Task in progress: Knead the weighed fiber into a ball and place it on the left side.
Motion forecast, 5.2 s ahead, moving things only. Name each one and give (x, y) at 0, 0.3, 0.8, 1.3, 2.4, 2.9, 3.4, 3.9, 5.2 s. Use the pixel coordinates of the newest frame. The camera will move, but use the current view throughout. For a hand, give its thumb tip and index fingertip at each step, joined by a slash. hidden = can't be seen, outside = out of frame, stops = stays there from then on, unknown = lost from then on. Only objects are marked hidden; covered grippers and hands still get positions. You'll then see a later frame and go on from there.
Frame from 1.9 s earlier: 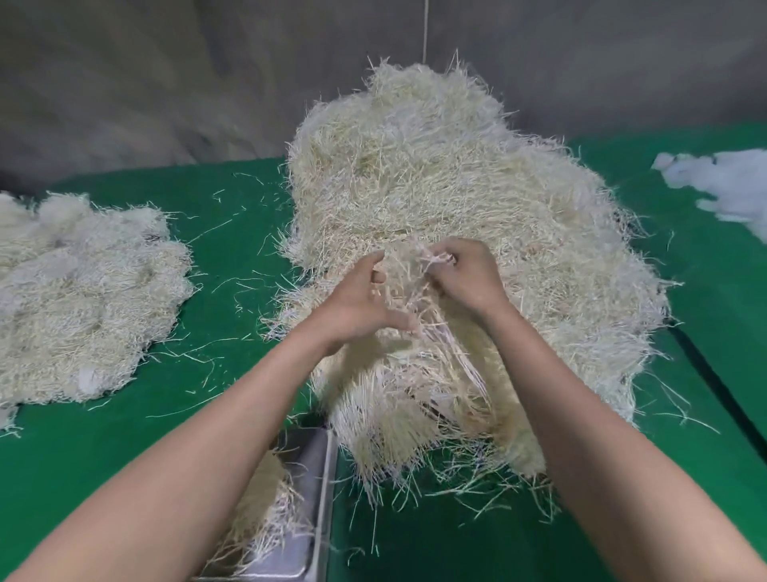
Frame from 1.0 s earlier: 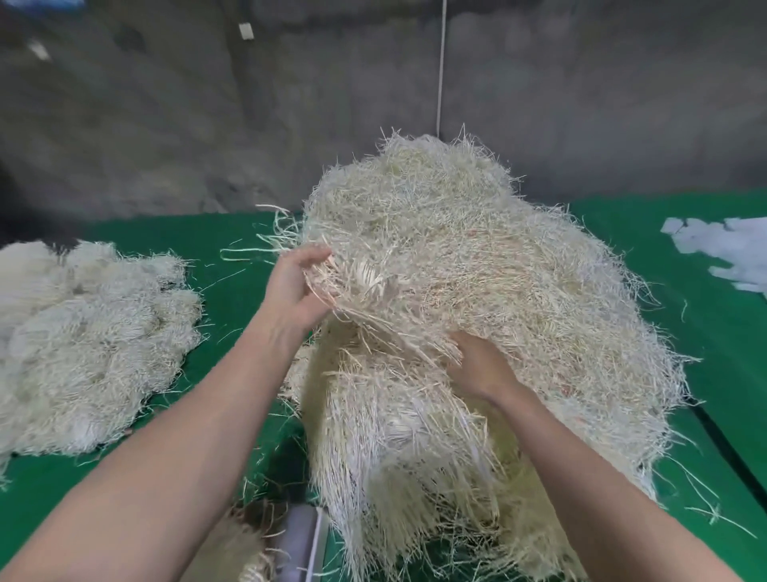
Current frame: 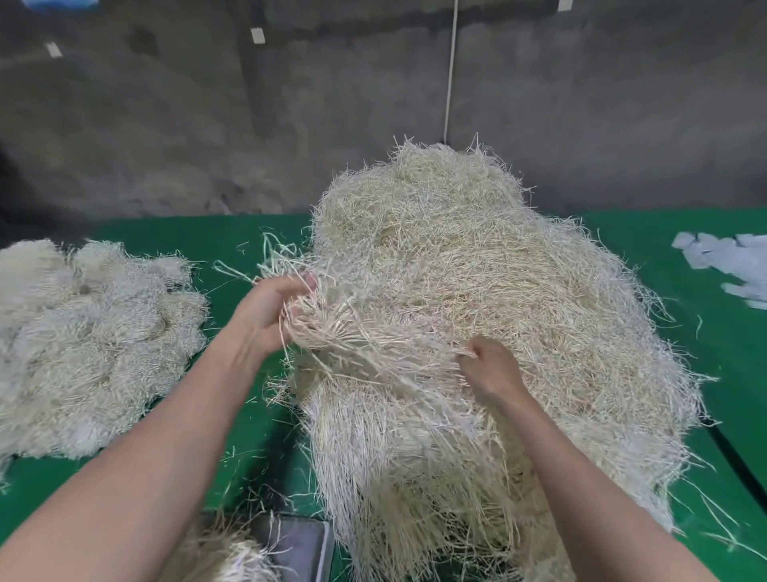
bundle of pale straw-like fiber: (336, 322) (358, 300) (346, 321) (310, 300) (232, 259) (85, 449) outside outside outside
left hand: (321, 287)/(318, 281) (367, 273)/(368, 272) (306, 317)/(316, 327) (282, 315)/(280, 316) (249, 219)/(256, 225) (113, 478)/(141, 357) (153, 581)/(139, 568) outside/(189, 529) outside
right hand: (459, 359)/(460, 351) (338, 363)/(363, 309) (430, 346)/(432, 340) (444, 373)/(451, 325) (307, 242)/(340, 179) (161, 457)/(240, 366) (229, 555)/(238, 507) outside/(223, 522) outside/(172, 472)

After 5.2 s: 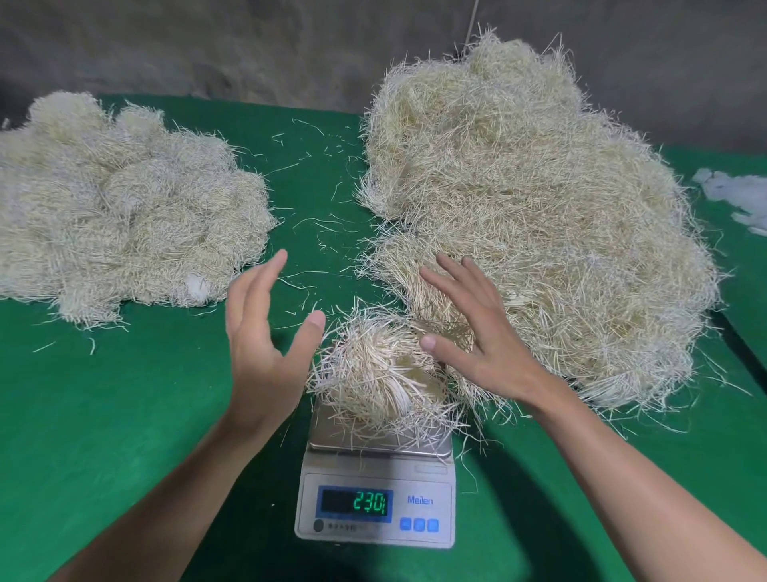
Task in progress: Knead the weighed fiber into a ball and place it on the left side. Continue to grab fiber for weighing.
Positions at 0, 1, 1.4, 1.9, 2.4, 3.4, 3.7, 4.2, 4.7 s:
bundle of pale straw-like fiber: (378, 378) (378, 378) (377, 368) (408, 282) (452, 216) (523, 174) (505, 169) (512, 162) (515, 175)
left hand: (316, 311)/(287, 252) (325, 327)/(306, 299) (317, 325)/(319, 324) (397, 250)/(346, 252) (416, 214)/(386, 217) (484, 172)/(467, 193) (466, 193)/(401, 197) (432, 162)/(409, 185) (481, 192)/(436, 197)
right hand: (419, 331)/(420, 263) (362, 409)/(374, 296) (387, 390)/(391, 323) (460, 254)/(473, 236) (509, 216)/(504, 223) (523, 187)/(512, 196) (535, 183)/(524, 195) (556, 188)/(562, 197) (544, 196)/(543, 193)

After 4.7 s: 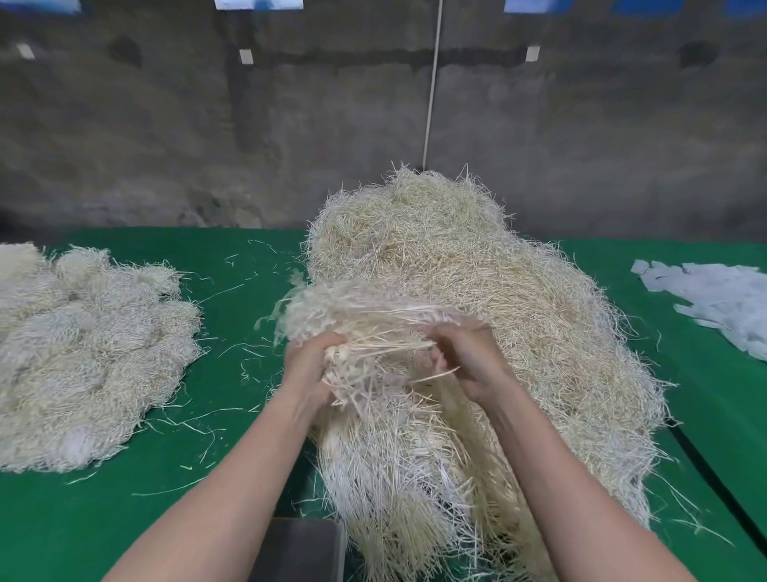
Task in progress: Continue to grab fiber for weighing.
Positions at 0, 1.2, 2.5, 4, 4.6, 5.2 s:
bundle of pale straw-like fiber: (357, 336) (334, 346) (347, 297) (363, 313) (354, 307) (297, 353)
left hand: (354, 338)/(329, 334) (323, 344)/(273, 335) (338, 288)/(339, 279) (361, 316)/(368, 306) (361, 319)/(367, 313) (260, 311)/(293, 320)
right hand: (419, 339)/(421, 333) (406, 367)/(409, 295) (387, 337)/(388, 292) (418, 319)/(422, 328) (385, 243)/(395, 208) (302, 318)/(323, 278)

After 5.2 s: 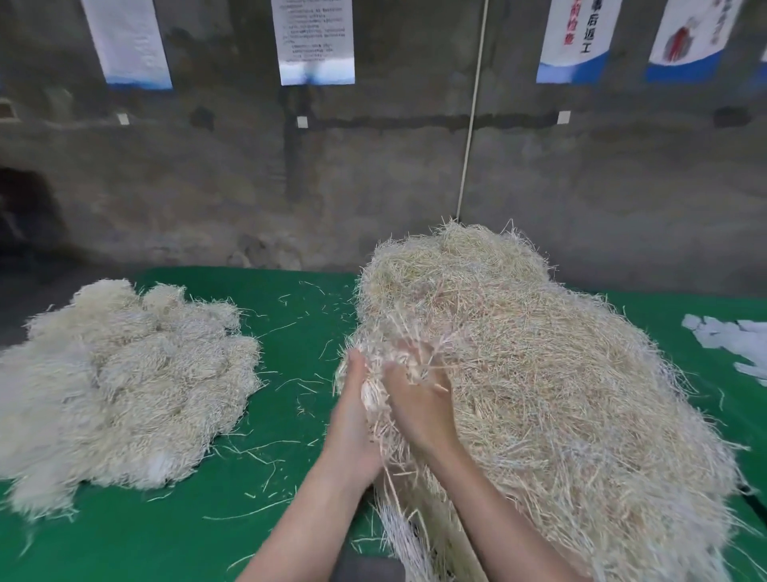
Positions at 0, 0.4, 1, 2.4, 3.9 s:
bundle of pale straw-like fiber: (386, 386) (380, 412) (391, 423) (388, 397) (359, 419)
left hand: (360, 348)/(373, 358) (364, 362)/(391, 384) (383, 377)/(398, 390) (379, 371)/(399, 370) (336, 387)/(348, 399)
right hand: (389, 356)/(406, 321) (383, 365)/(383, 392) (386, 356)/(410, 314) (397, 359)/(399, 360) (389, 452)/(382, 413)

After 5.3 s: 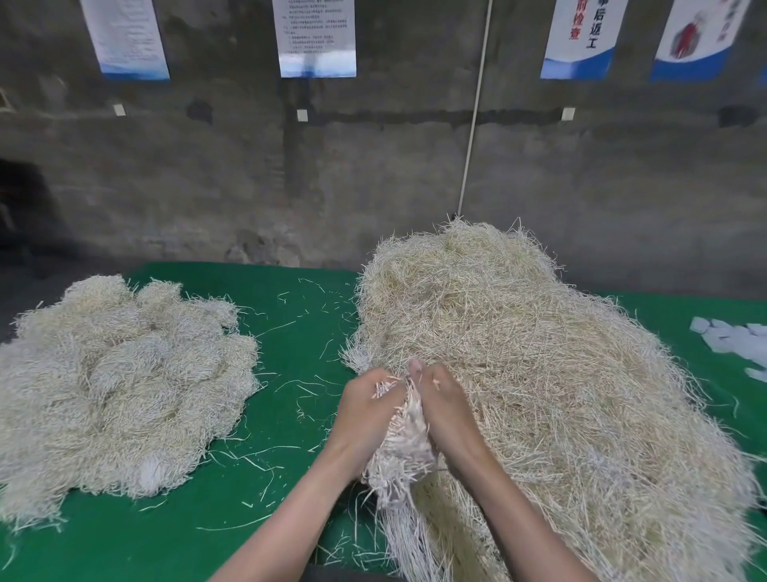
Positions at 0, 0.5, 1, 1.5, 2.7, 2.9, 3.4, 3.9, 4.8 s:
bundle of pale straw-like fiber: (400, 434) (385, 419) (410, 431) (420, 443) (422, 429) (396, 423) (410, 452) (426, 440) (422, 463)
left hand: (403, 380)/(408, 386) (365, 374)/(369, 390) (386, 380)/(401, 373) (382, 389)/(398, 427) (404, 372)/(414, 403) (390, 383)/(406, 411) (403, 377)/(407, 410) (386, 370)/(387, 372) (405, 398)/(413, 408)
right hand: (405, 363)/(406, 375) (396, 398)/(397, 390) (432, 369)/(425, 364) (434, 384)/(429, 398) (423, 367)/(426, 388) (399, 393)/(394, 425) (429, 401)/(423, 420) (453, 370)/(457, 371) (446, 405)/(446, 396)

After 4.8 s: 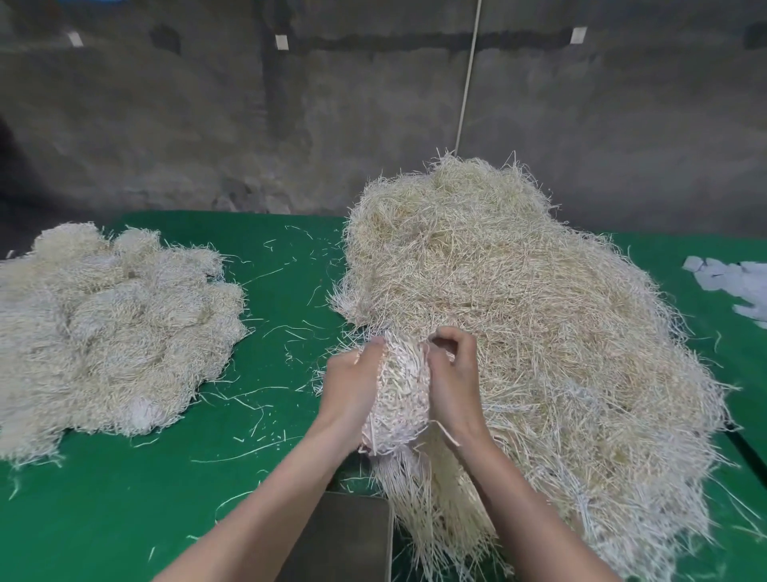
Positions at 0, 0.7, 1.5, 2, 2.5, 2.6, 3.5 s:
bundle of pale straw-like fiber: (398, 394) (413, 396) (411, 443) (376, 417) (386, 422) (388, 425) (387, 411)
left hand: (381, 333)/(390, 343) (386, 349)/(378, 367) (405, 363)/(407, 388) (356, 343)/(373, 387) (374, 369)/(368, 361) (390, 380)/(395, 376) (373, 345)/(369, 361)
right hand: (423, 338)/(423, 329) (404, 393)/(418, 376) (411, 385)/(415, 360) (390, 362)/(386, 363) (414, 363)/(431, 333) (361, 393)/(374, 337) (390, 368)/(393, 343)

